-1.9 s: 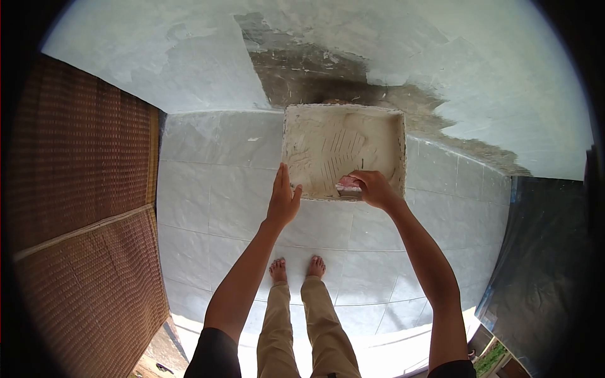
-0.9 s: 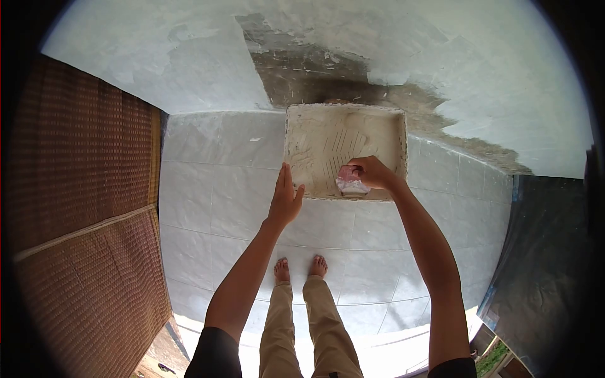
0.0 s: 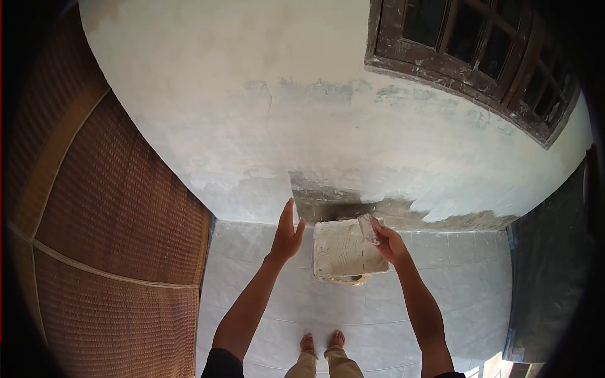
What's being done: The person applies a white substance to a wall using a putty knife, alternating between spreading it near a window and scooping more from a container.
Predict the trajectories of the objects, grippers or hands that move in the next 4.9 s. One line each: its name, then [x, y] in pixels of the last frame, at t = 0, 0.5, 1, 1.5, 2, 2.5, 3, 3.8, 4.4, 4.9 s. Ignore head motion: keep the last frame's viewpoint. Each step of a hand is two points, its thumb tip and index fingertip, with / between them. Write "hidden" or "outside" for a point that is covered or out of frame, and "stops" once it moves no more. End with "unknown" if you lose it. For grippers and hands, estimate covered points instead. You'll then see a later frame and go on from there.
red putty scraper: [370, 229] [376, 60] outside outside outside outside outside outside outside outside
left hand: [303, 221]/[291, 200] [210, 75]/[191, 44] outside outside outside outside unknown
right hand: [379, 228]/[370, 222] [398, 70]/[386, 62] outside outside outside outside outside outside outside outside

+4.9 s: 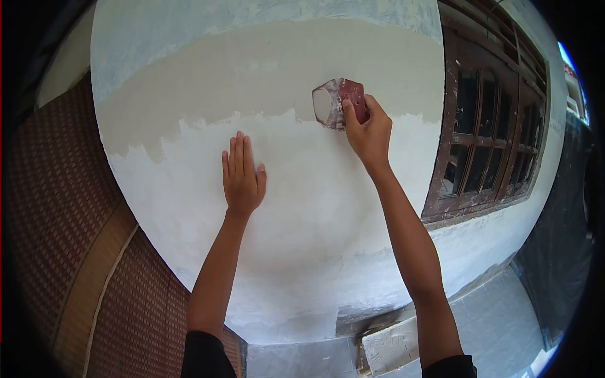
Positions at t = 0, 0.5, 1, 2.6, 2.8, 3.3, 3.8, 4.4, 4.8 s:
red putty scraper: [338, 103] [327, 100] [349, 104] [324, 102] [393, 104] [364, 100] [326, 104] [379, 103] [388, 104]
right hand: [348, 102]/[353, 101] [336, 99]/[342, 98] [357, 103]/[361, 103] [341, 101]/[346, 100] [399, 103]/[401, 104] [374, 101]/[378, 100] [340, 103]/[345, 103] [389, 103]/[390, 103] [394, 103]/[398, 104]

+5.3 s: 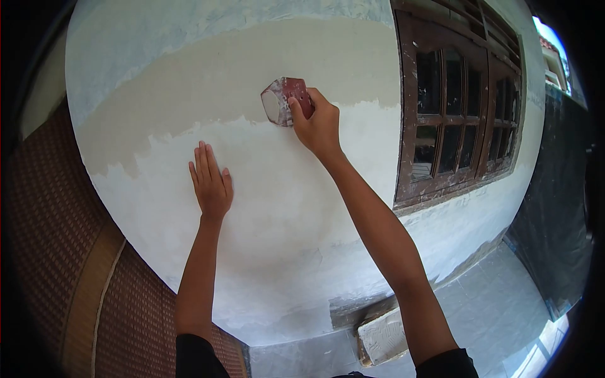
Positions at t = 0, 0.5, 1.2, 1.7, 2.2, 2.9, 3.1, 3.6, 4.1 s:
red putty scraper: [285, 101] [393, 113] [407, 227] [424, 284] [420, 314] [406, 332] [405, 338] [404, 342] [404, 343]
left hand: [221, 169]/[208, 146] [226, 173]/[209, 150] [297, 249]/[288, 232] [354, 313]/[348, 303] [382, 340]/[374, 333] [382, 358]/[369, 355] stops
right hand: [294, 100]/[301, 97] [401, 113]/[397, 112] [414, 226]/[409, 222] [432, 282]/[429, 280] [425, 310]/[423, 309] [410, 328]/[408, 328] [408, 335]/[407, 335] [409, 340]/[405, 340] [410, 341]/[406, 341]

